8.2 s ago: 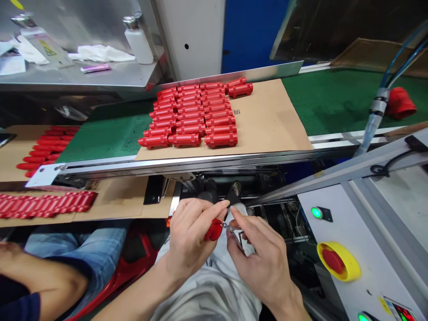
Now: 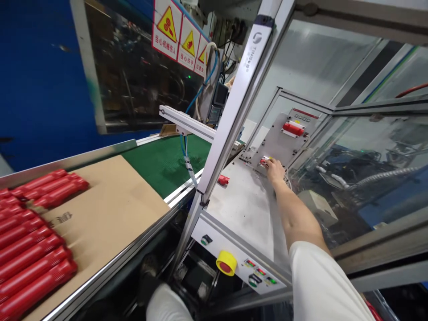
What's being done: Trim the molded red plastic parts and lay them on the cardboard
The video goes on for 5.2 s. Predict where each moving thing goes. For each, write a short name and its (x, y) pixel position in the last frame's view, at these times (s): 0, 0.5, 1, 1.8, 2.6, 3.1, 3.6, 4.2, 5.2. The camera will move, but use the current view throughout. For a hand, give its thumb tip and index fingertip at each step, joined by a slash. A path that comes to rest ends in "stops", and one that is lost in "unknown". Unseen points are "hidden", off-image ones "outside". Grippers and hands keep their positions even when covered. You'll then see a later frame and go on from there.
small metal cutters: hidden hidden (258, 300) hidden outside outside outside (210, 316) outside
red molded plastic part: hidden hidden (193, 245) (151, 313) outside outside outside outside outside
right hand: (263, 165)/(266, 161) (260, 158)/(257, 158) (252, 293)/(250, 281) unknown

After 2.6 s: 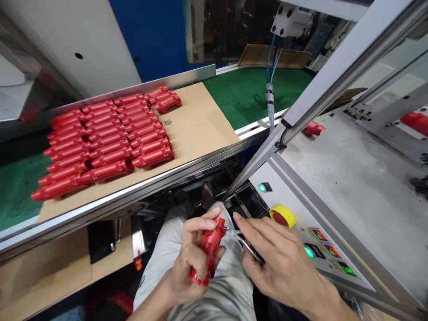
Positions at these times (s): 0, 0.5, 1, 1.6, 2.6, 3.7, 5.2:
small metal cutters: (242, 241) (243, 244) (239, 242) (269, 246) (243, 250) (244, 246) (249, 239)
red molded plastic part: (209, 251) (210, 255) (212, 261) (211, 264) (212, 273) (211, 271) (214, 252)
right hand: (249, 245)/(235, 212) (248, 246)/(235, 220) (245, 244)/(236, 224) (262, 242)/(256, 226) (255, 248)/(239, 230) (252, 249)/(238, 227) (229, 246)/(223, 247)

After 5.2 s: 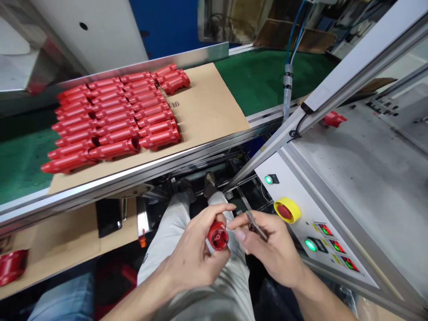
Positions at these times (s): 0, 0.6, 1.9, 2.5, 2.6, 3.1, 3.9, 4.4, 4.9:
small metal cutters: (255, 226) (239, 234) (241, 240) (231, 239) (237, 238) (243, 238) (225, 229) (225, 227) (227, 225)
red molded plastic part: (218, 236) (215, 248) (217, 245) (218, 245) (217, 244) (218, 243) stops
left hand: (218, 247)/(234, 212) (216, 251)/(231, 202) (217, 246)/(230, 207) (214, 248)/(228, 207) (214, 246)/(229, 207) (217, 249)/(229, 204) (220, 246)/(228, 207) (222, 245)/(229, 205) (224, 248)/(231, 208)
right hand: (234, 231)/(228, 232) (213, 250)/(210, 247) (239, 235)/(225, 215) (234, 234)/(225, 214) (237, 230)/(225, 215) (235, 235)/(223, 222) (235, 227)/(225, 204) (237, 220)/(227, 202) (238, 219)/(227, 204)

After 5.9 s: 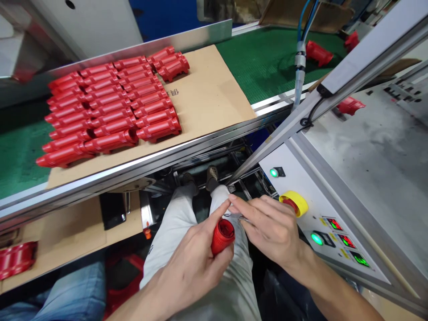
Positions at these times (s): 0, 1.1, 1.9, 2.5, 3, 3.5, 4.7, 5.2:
small metal cutters: (235, 214) (237, 222) (243, 226) (242, 225) (243, 223) (248, 216) (243, 215) (249, 217)
red molded plastic part: (223, 236) (224, 238) (226, 240) (226, 240) (226, 239) (226, 238) (203, 220) (204, 226)
left hand: (222, 243)/(231, 200) (223, 243)/(232, 199) (226, 244)/(231, 201) (228, 245)/(231, 201) (226, 244)/(232, 199) (226, 244)/(232, 199) (207, 235)/(179, 241) (214, 242)/(204, 204)
right hand: (242, 212)/(230, 196) (243, 216)/(231, 202) (245, 218)/(230, 203) (245, 217)/(229, 203) (245, 215)/(229, 202) (243, 212)/(233, 198) (223, 219)/(219, 215) (229, 218)/(225, 217)

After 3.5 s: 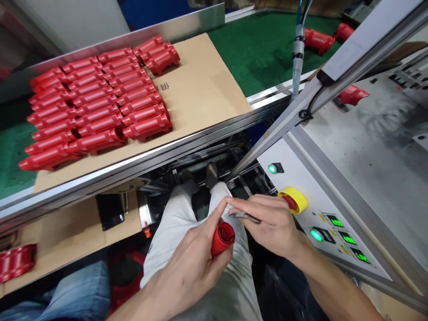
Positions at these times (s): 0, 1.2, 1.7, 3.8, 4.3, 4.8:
small metal cutters: (243, 216) (237, 216) (244, 217) hidden hidden (217, 188)
red molded plastic part: (223, 238) (198, 221) (198, 228) hidden hidden (169, 65)
red molded plastic part: (319, 40) (319, 40) (319, 40) hidden hidden (165, 128)
left hand: (223, 245)/(227, 198) (200, 238)/(172, 244) (208, 245)/(196, 206) (254, 24)/(241, 14) unknown
right hand: (239, 211)/(227, 198) (216, 221)/(213, 216) (223, 219)/(220, 217) unknown

